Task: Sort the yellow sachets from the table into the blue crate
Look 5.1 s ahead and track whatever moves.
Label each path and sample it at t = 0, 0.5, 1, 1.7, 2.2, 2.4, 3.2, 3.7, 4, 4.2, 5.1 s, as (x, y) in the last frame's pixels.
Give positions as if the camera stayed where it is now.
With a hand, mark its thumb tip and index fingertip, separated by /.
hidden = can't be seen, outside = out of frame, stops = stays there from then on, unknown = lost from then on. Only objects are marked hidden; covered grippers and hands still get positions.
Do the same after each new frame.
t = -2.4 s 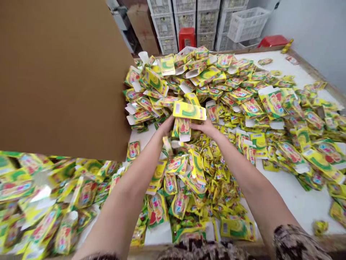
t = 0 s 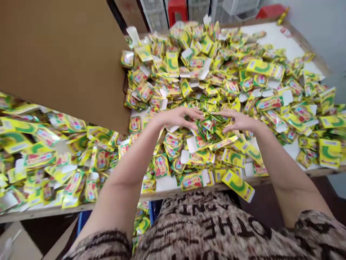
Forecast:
small yellow watermelon carton: hidden hidden (202, 168) (191, 159) (162, 185) (172, 189) (191, 181) (196, 182) (196, 186) (194, 189) (188, 185)
small stack of yellow sachets: hidden hidden hidden hidden (193, 183) (208, 173) (208, 166) (201, 177) (197, 177) (193, 180) hidden
left hand: (197, 128)/(204, 117) (211, 183)/(221, 163) (193, 145)/(201, 133) (189, 165)/(184, 150) (159, 190)/(161, 179) (172, 196)/(170, 181) (192, 189)/(187, 177) (197, 186)/(192, 175) (203, 190)/(194, 180) (202, 196)/(195, 179) (194, 190)/(192, 178)
right hand: (222, 133)/(215, 115) (227, 186)/(232, 160) (243, 142)/(243, 132) (215, 151)/(223, 147) (194, 185)/(194, 182) (203, 175)/(204, 175) (205, 169)/(207, 160) (199, 178)/(198, 175) (202, 179)/(198, 174) (197, 181)/(194, 181) (191, 189)/(187, 188)

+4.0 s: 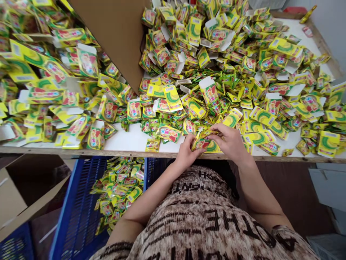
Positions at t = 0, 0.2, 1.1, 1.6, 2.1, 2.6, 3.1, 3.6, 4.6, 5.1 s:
small yellow watermelon carton: (202, 144) (199, 145) (194, 141) (193, 144) (191, 142) (193, 143) (193, 146) (196, 143) hidden hidden
left hand: (207, 150)/(199, 142) (206, 152)/(200, 141) (199, 148)/(197, 141) (190, 144)/(195, 141) (191, 140)/(190, 135) (194, 139)/(192, 135) (191, 147)/(193, 141) (194, 149)/(197, 144) unknown
right hand: (209, 136)/(207, 130) (204, 137)/(201, 138) (196, 146)/(192, 145) (202, 147)/(200, 142) (196, 141)/(194, 137) (195, 139)/(195, 137) (196, 145)/(194, 141) (203, 141)/(199, 138) (225, 125)/(221, 119) (219, 138)/(221, 132)

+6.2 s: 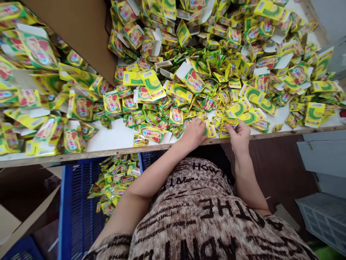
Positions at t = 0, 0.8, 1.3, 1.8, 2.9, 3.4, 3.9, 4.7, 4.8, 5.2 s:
small stack of yellow sachets: (231, 123) (225, 110) (203, 122) (191, 119) hidden hidden hidden hidden hidden hidden
small yellow watermelon carton: (209, 130) (202, 126) (196, 130) (189, 128) (193, 131) stops
left hand: (207, 137)/(206, 127) (199, 124)/(200, 124) (198, 129)/(197, 127) (198, 131)/(196, 128) (191, 130)/(193, 124) (191, 126)/(191, 121) (192, 133)/(193, 127) (189, 128)/(189, 121) (191, 130)/(191, 119) (192, 130)/(192, 121)
right hand: (226, 124)/(229, 122) (221, 115)/(224, 111) (203, 125)/(202, 125) (195, 124)/(193, 127) (197, 130)/(195, 129) (195, 126)/(194, 122) (195, 130)/(194, 126) (194, 125)/(192, 122) (195, 124)/(194, 120) (197, 124)/(196, 123)

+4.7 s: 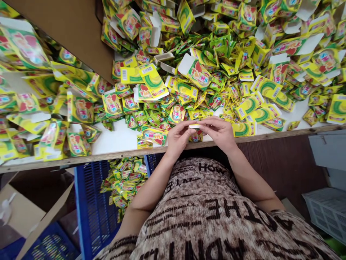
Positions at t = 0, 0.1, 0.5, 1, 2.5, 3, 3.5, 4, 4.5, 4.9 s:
small yellow watermelon carton: (155, 136) (155, 136) (155, 136) (155, 136) (155, 136) (190, 130) (199, 128) (193, 131) (195, 134) (198, 136)
small stack of green sachets: hidden hidden hidden hidden (223, 98) (216, 111) (206, 123) hidden hidden hidden
left hand: (195, 131)/(195, 123) (197, 133)/(197, 120) (198, 133)/(198, 123) (197, 129)/(198, 125) (130, 159)/(129, 150) (187, 140)/(183, 125) (207, 134)/(201, 128) (201, 136)/(200, 128) (201, 138)/(201, 132) (193, 140)/(198, 133)
right hand: (200, 128)/(198, 124) (202, 126)/(200, 122) (204, 127)/(203, 125) (202, 129)/(201, 127) (215, 103)/(224, 94) (210, 113)/(213, 104) (210, 125)/(202, 123) (201, 131)/(197, 129) (199, 135)/(197, 133) (201, 138)/(202, 135)

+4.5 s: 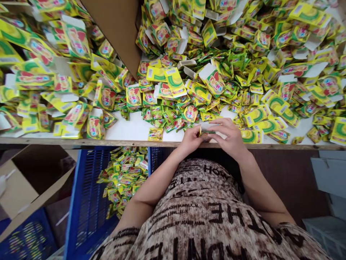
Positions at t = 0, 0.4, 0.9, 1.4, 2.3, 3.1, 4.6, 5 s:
small stack of green sachets: hidden hidden hidden hidden (180, 124) (197, 131) (278, 143) (261, 124)
small yellow watermelon carton: (251, 136) (251, 136) (251, 136) (251, 136) (251, 136) (251, 136) (249, 136) (227, 130)
left hand: (211, 137)/(210, 132) (204, 136)/(210, 131) (205, 127)/(205, 121) (206, 135)/(210, 130) (121, 173)/(120, 174) (194, 130)/(190, 128) (243, 139)/(251, 133) (226, 141)/(229, 127)
right hand: (211, 133)/(209, 131) (212, 136)/(213, 134) (211, 128)/(210, 124) (211, 132)/(210, 130) (178, 126)/(177, 120) (196, 132)/(198, 126) (280, 140)/(283, 142) (259, 123)/(264, 123)

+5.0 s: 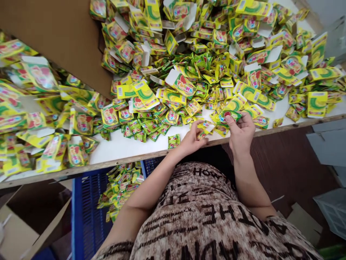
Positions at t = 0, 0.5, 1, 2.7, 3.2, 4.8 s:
small stack of green sachets: (231, 117) (205, 124) (198, 129) hidden hidden hidden
small yellow watermelon carton: (205, 129) (194, 127) (191, 133) (189, 135) (192, 133) (192, 131)
left hand: (206, 139)/(206, 125) (200, 130)/(192, 125) (199, 136)/(196, 131) (185, 132)/(193, 126) (189, 127)/(189, 122) (194, 138)/(189, 121)
right hand: (228, 116)/(234, 115) (201, 122)/(203, 123) (203, 131)/(199, 132) (200, 131)/(199, 130) (195, 125)/(192, 123) (193, 133)/(192, 127)

